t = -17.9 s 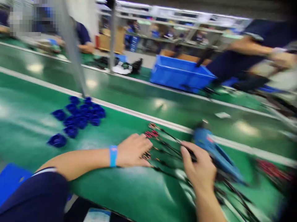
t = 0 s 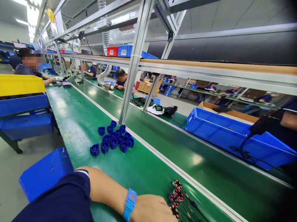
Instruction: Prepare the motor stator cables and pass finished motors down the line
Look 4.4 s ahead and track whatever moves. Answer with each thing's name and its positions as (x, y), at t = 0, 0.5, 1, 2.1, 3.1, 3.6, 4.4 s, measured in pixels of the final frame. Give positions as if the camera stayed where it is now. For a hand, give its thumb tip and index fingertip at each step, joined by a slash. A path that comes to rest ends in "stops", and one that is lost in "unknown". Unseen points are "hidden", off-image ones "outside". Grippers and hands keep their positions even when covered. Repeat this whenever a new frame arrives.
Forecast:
copper-wound stator with black cable: hidden (172, 212) (172, 212) (172, 212) (172, 212) (170, 215) outside

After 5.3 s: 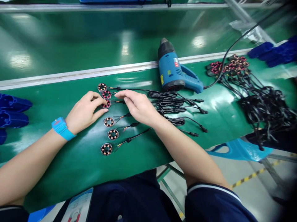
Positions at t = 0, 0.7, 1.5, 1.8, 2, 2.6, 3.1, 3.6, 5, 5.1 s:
copper-wound stator with black cable: (102, 88) (102, 88) (102, 88) (102, 88) (102, 88) (102, 88) (102, 87) (98, 87) (98, 95) (98, 95)
red-wound stator with black cable: (106, 95) (106, 95) (102, 99) (98, 99) (99, 100) (102, 100) (101, 103) stops
red-wound stator with black cable: (106, 104) (107, 110) stops
left hand: (108, 111)/(107, 104) (110, 115)/(108, 107) (106, 104)/(103, 100) (100, 102)/(99, 94) (102, 105)/(100, 93) (107, 106)/(104, 103) (106, 93)/(102, 80) (100, 90)/(100, 77) (91, 98)/(89, 90) (91, 98)/(89, 89)
right hand: (125, 98)/(115, 98) (116, 102)/(115, 106) (113, 97)/(108, 94) (117, 103)/(108, 96) (122, 103)/(107, 99) (121, 104)/(107, 90) (116, 92)/(109, 80) (114, 94)/(106, 90) unknown

